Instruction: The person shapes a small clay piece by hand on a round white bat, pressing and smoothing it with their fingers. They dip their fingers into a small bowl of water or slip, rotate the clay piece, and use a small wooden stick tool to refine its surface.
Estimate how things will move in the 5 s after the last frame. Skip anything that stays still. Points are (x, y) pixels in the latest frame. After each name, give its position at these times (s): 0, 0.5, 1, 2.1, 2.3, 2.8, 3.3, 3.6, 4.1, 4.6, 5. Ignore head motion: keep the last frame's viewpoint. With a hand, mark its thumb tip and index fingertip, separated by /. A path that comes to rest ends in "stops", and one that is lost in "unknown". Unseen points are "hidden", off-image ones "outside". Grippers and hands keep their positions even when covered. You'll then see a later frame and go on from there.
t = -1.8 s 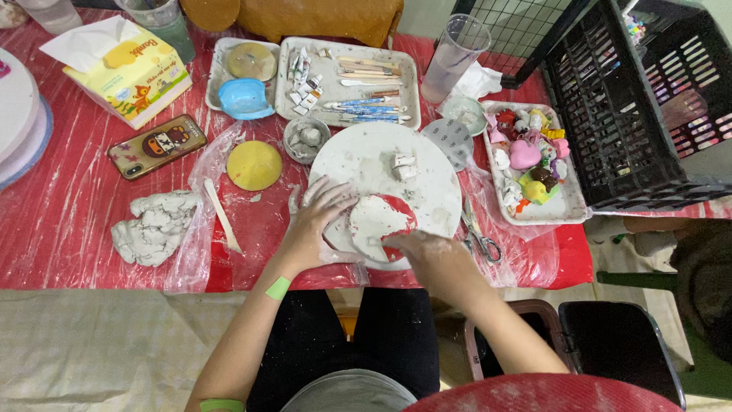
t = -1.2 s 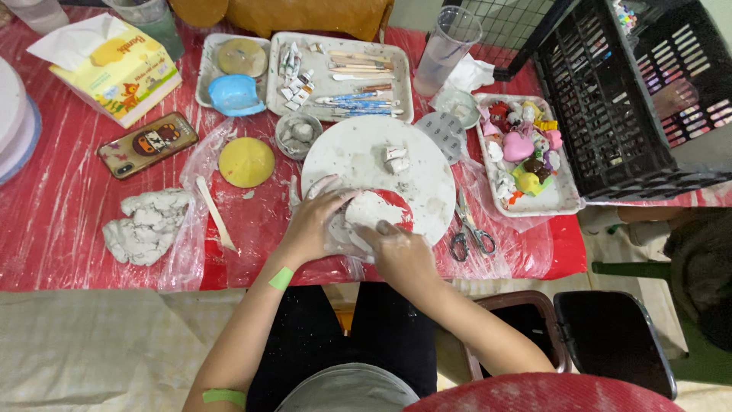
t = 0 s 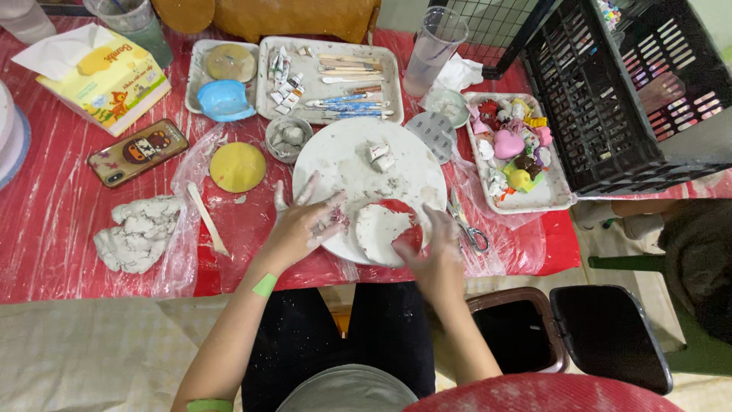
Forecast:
round clay piece with red paint: (388, 231) (401, 231) (369, 234) (386, 231) (383, 231) (378, 232) (379, 230) (380, 231) (380, 232) (376, 233) (374, 233)
left hand: (343, 231)/(346, 194) (330, 235)/(324, 173) (315, 202)/(310, 165) (383, 266)/(364, 190) (382, 273)/(358, 187) (376, 266)/(365, 197) (385, 268)/(363, 191) (382, 269)/(362, 196) (359, 217)/(355, 194) (326, 214)/(338, 194) (375, 266)/(360, 190)
right hand: (391, 242)/(427, 199) (404, 273)/(400, 216) (399, 265)/(367, 231) (398, 244)/(399, 225) (416, 252)/(404, 234) (391, 245)/(372, 228) (398, 245)/(380, 227) (397, 246)/(380, 229) (401, 226)/(404, 220) (396, 234)/(393, 223) (394, 248)/(379, 236)

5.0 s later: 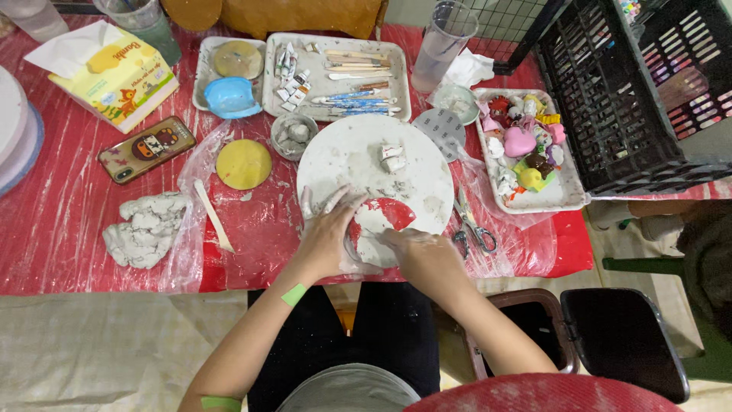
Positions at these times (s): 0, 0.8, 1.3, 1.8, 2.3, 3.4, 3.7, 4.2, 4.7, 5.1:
round clay piece with red paint: (380, 232) (386, 229) (391, 227) (393, 228) (393, 227) (394, 225) (389, 230) (386, 230) (382, 229) (379, 229)
left hand: (381, 265)/(367, 188) (379, 267)/(367, 200) (370, 253)/(371, 200) (381, 265)/(371, 201) (378, 255)/(371, 194) (390, 261)/(373, 196) (368, 245)/(358, 181) (394, 248)/(388, 184) (391, 262)/(379, 192) (392, 262)/(385, 188)
right hand: (401, 247)/(385, 235) (390, 256)/(374, 238) (395, 271)/(376, 248) (402, 274)/(381, 243) (394, 254)/(376, 231) (410, 260)/(393, 242) (411, 242)/(394, 230) (412, 239)/(400, 224) (407, 228)/(395, 216) (410, 218)/(396, 207)

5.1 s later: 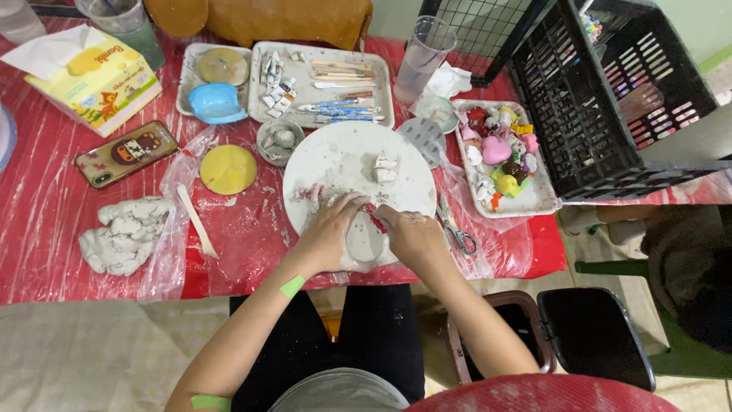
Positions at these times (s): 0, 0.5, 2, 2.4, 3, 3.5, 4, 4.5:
small wooden sculpting tool: hidden hidden hidden (391, 224) (415, 231) (404, 225) (394, 219) (384, 213)
left hand: (377, 266)/(369, 194) (372, 270)/(365, 197) (380, 267)/(353, 182) (370, 228)/(361, 200) (355, 244)/(346, 200) (380, 268)/(359, 193) (373, 267)/(358, 191) (365, 266)/(351, 192)
right hand: (393, 223)/(380, 212) (395, 225)/(386, 218) (394, 228)/(385, 222) (397, 229)/(398, 220) (421, 242)/(414, 228) (397, 219)/(397, 212) (386, 225)/(379, 215) (388, 216)/(388, 209)

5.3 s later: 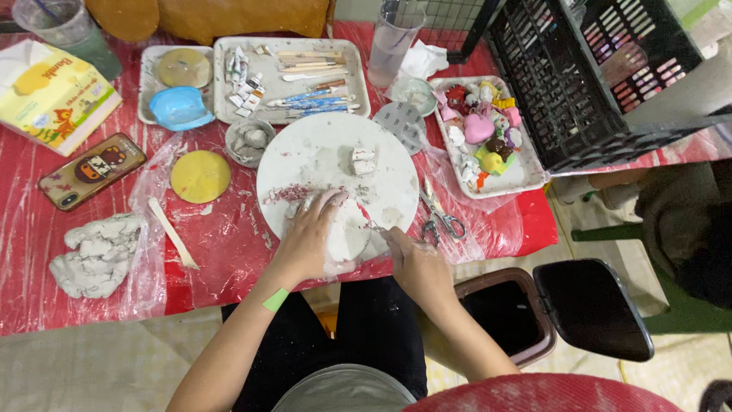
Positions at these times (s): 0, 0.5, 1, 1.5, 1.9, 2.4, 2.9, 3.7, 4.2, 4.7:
round clay piece with red paint: (345, 230) (345, 230) (347, 229) (344, 231) (342, 231) (343, 232) (340, 232) (323, 227) (328, 228) (332, 227)
small wooden sculpting tool: (381, 230) (373, 214) (376, 232) (384, 231) (375, 219) (366, 220) (366, 259) (376, 235) (368, 241) (364, 218)
left hand: (355, 265)/(343, 191) (355, 262)/(344, 191) (355, 262)/(344, 193) (355, 262)/(343, 194) (355, 262)/(343, 191) (353, 265)/(342, 193) (347, 268)/(332, 191) (337, 247)/(334, 234) (337, 270)/(333, 266) (342, 258)/(312, 196)
right hand: (392, 242)/(389, 234) (382, 227)/(381, 219) (385, 242)/(385, 236) (390, 241)/(385, 232) (378, 226)/(381, 222) (387, 243)/(379, 229) (386, 268)/(370, 255) (390, 246)/(383, 236) (382, 253)/(372, 242) (374, 227)/(367, 219)

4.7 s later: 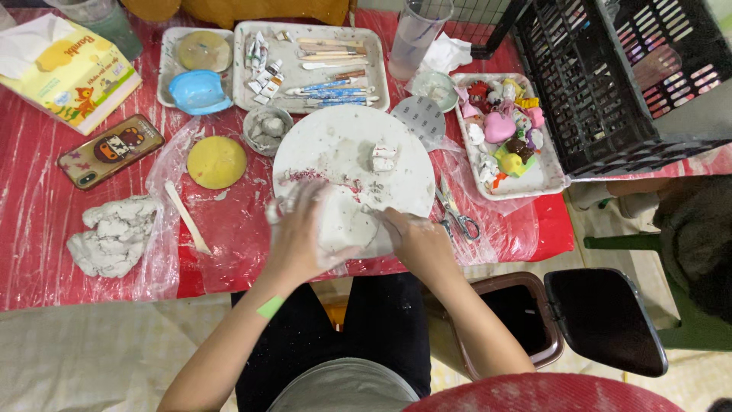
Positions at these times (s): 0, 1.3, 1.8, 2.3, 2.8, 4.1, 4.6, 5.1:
round clay piece with red paint: (343, 220) (335, 227) (326, 226) (319, 211) (322, 213) (324, 214) stops
small wooden sculpting tool: (376, 213) (361, 175) (356, 170) (353, 210) (364, 210) (357, 190) (361, 197) (342, 190)
left hand: (352, 252)/(326, 187) (347, 262)/(330, 182) (343, 253)/(310, 184) (338, 238)/(307, 174) (338, 242)/(309, 177) (339, 247)/(311, 178) (345, 242)/(317, 177) (344, 247)/(319, 178)
right hand: (386, 222)/(379, 214) (348, 182)/(355, 176) (347, 176)/(350, 155) (366, 225)/(356, 212) (375, 221)/(366, 216) (365, 202)/(358, 194) (376, 209)/(366, 201) (359, 200)/(350, 188)

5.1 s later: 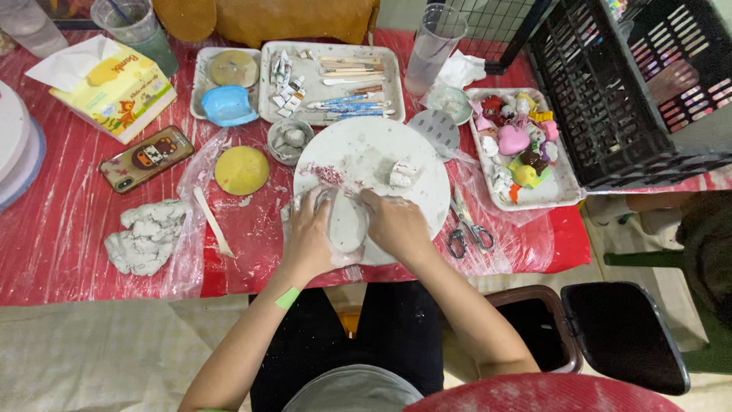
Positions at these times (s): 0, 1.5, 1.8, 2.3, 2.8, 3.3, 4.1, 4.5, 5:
round clay piece with red paint: (345, 223) (334, 223) (337, 224) (337, 224) (337, 224) (337, 224) (337, 224) (344, 229) (273, 219)
small wooden sculpting tool: (358, 199) (374, 191) (380, 205) (378, 206) (378, 207) (376, 208) (381, 205) (371, 199) (407, 213)
left hand: (359, 254)/(336, 187) (329, 259)/(295, 197) (314, 255)/(310, 232) (309, 248)/(310, 227) (292, 239)/(289, 224) (331, 200)/(328, 195) (319, 195)/(322, 168) (362, 264)/(337, 185) (300, 247)/(246, 187)
right hand: (374, 209)/(366, 197) (366, 193)/(375, 192) (370, 209)/(371, 198) (369, 214)/(375, 199) (369, 214)/(374, 200) (368, 215)/(373, 201) (371, 209)/(374, 197) (355, 217)/(369, 188) (419, 222)/(415, 209)

